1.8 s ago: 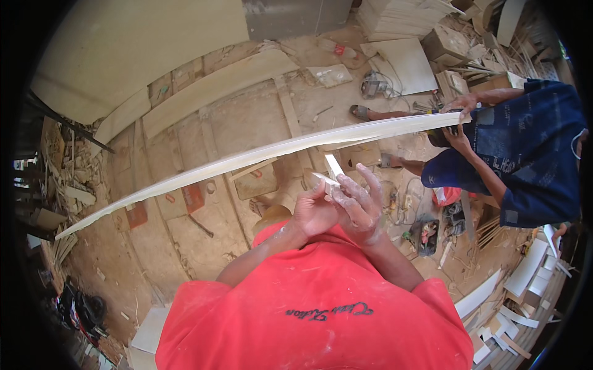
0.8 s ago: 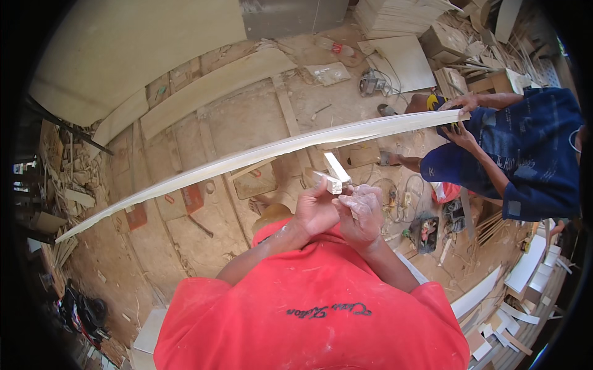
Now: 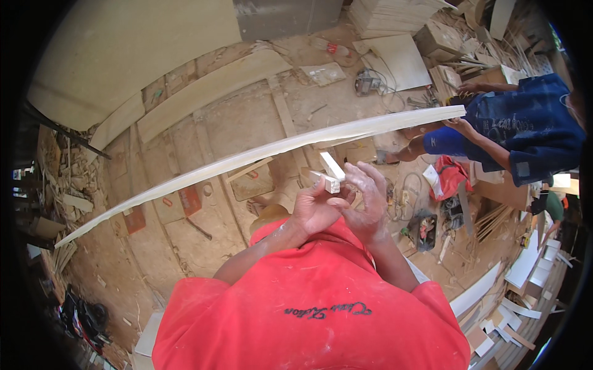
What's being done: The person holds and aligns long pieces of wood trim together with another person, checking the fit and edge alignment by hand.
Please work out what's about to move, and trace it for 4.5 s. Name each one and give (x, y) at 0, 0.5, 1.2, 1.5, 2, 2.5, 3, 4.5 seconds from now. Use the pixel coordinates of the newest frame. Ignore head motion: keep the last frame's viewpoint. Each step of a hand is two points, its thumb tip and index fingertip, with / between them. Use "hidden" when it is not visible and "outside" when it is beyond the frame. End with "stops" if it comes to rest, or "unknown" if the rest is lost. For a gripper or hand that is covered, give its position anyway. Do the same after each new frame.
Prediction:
short wooden strip: (325, 179) (325, 177) (325, 178) (324, 177) (323, 173) (325, 176) (321, 175) (226, 204)
short wooden strip: (332, 166) (333, 165) (333, 164) (333, 164) (332, 160) (332, 162) (330, 161) (302, 163)
left hand: (315, 177)/(340, 175) (319, 175)/(342, 177) (320, 176)/(338, 171) (318, 174)/(340, 172) (315, 170)/(337, 169) (318, 173)/(339, 171) (317, 176)/(333, 175) (250, 191)/(250, 190)
right hand: (339, 192)/(348, 186) (331, 196)/(337, 187) (347, 186)/(347, 181) (348, 173)/(353, 172) (361, 222)/(360, 221) (341, 182)/(341, 172) (332, 182)/(338, 173) (314, 157)/(315, 153)

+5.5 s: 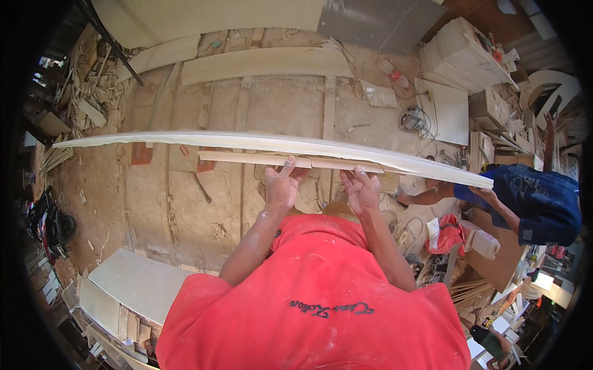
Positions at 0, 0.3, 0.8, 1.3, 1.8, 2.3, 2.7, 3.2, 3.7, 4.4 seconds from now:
long curved plywood panel: (283, 144) (283, 144) (283, 144) (285, 145) (286, 145) (314, 147) stops
short wooden strip: (347, 166) (347, 165) (347, 167) (347, 163) (347, 164) (362, 164) (361, 164) (361, 160) stops
left hand: (291, 158)/(289, 152) (290, 157)/(288, 150) (292, 159)/(289, 152) (295, 154)/(287, 145) (295, 154)/(288, 146) (291, 153)/(284, 147) (289, 153)/(285, 149) (291, 150)/(286, 144) stops
right hand: (358, 168)/(361, 162) (358, 169)/(361, 163) (357, 170)/(361, 165) (357, 167)/(362, 160) (351, 167)/(355, 162) (378, 168)/(376, 164) (376, 167)/(374, 162) (383, 166)/(377, 164) stops

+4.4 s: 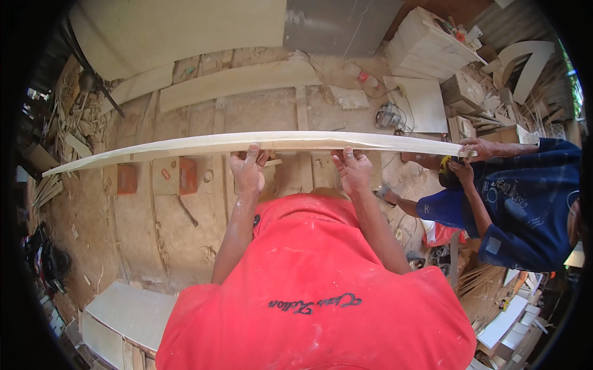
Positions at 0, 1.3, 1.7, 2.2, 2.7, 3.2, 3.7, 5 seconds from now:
long curved plywood panel: (278, 141) (227, 141) (220, 141) (220, 141) (215, 143) (205, 148) (210, 148) (295, 137)
short wooden strip: (326, 145) (309, 145) (311, 142) (312, 140) (311, 140) (311, 138) (309, 138) (328, 156)
left hand: (254, 144)/(249, 141) (264, 140)/(257, 138) (273, 138)/(261, 135) (273, 137)/(266, 136) (273, 137)/(263, 137) (274, 134)/(262, 135) (276, 134)/(264, 134) (265, 150)/(255, 143)
right hand: (347, 146)/(346, 148) (329, 146)/(319, 124) (328, 145)/(318, 123) (329, 145)/(318, 123) (329, 145)/(318, 124) (331, 143)/(314, 129) (325, 144)/(304, 130) (346, 155)/(347, 154)

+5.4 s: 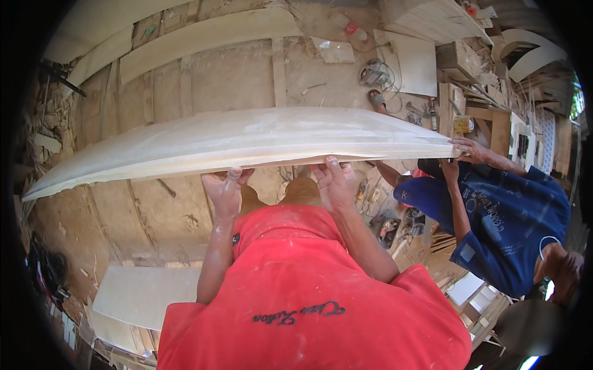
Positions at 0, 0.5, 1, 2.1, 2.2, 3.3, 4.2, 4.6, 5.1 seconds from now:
long curved plywood panel: (269, 138) (270, 139) (245, 143) (222, 145) (221, 144) (201, 148) (188, 150) (166, 159) (163, 157)
short wooden strip: (195, 172) (199, 171) (191, 172) (187, 170) (187, 170) (178, 172) (177, 169) (169, 171) (171, 168)
short wooden strip: (310, 160) (311, 160) (304, 160) (290, 158) (290, 158) hidden (261, 158) (249, 153) (247, 154)
left hand: (237, 164)/(223, 150) (238, 164)/(220, 147) (241, 163)/(227, 149) (244, 162)/(232, 149) (244, 162)/(233, 149) (249, 162)/(245, 152) (235, 158)/(240, 148) (193, 151)/(203, 150) (184, 154)/(193, 151)
right hand: (330, 157)/(331, 151) (330, 158)/(331, 149) (329, 175)/(342, 161) (309, 154)/(305, 148) (309, 155)/(304, 150) (280, 163)/(255, 152) (283, 159)/(258, 151) stops

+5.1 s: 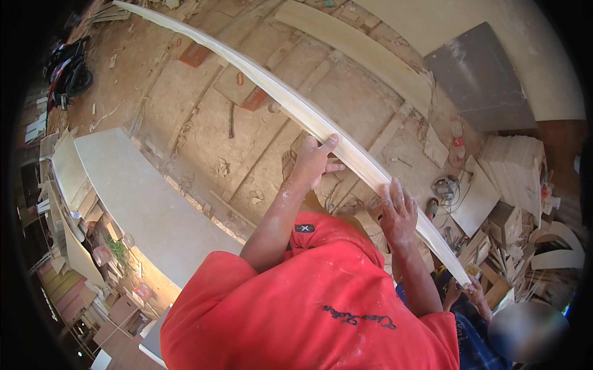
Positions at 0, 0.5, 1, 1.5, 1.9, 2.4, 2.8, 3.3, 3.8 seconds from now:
long curved plywood panel: (310, 117) (311, 117) (311, 118) (306, 117) (303, 116) (298, 105) (291, 101) (306, 115) (330, 135)
short wooden strip: (368, 179) (368, 179) (368, 179) (358, 172) hidden hidden hidden hidden (371, 189)
left hand: (334, 135)/(335, 137) (334, 136)/(337, 136) (332, 136)/(338, 136) (324, 132)/(333, 135) (319, 130)/(331, 135) (344, 142)/(346, 145) (344, 141)/(346, 149) (330, 137)/(343, 141) (336, 139)/(336, 135)
right hand: (390, 202)/(385, 186) (389, 204)/(385, 187) (389, 205)/(384, 188) (370, 196)/(370, 174) (351, 183)/(349, 156) (316, 115)/(325, 113) (294, 110)/(311, 106) (311, 125)/(327, 119) (389, 204)/(405, 199)

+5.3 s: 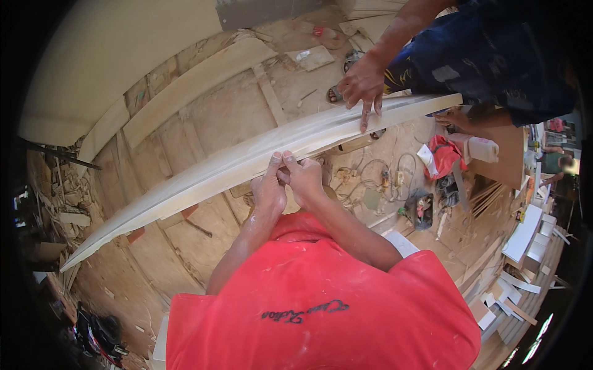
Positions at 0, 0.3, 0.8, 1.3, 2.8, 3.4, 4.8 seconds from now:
long curved plywood panel: (259, 154) (257, 157) (255, 155) (261, 155) (260, 154) (248, 160) (272, 150)
right hand: (287, 153)/(284, 160) (301, 145)/(293, 160) (300, 151)/(293, 165) (300, 151)/(294, 159) (328, 141)/(315, 147) (320, 144)/(315, 144) (340, 135)/(333, 142)

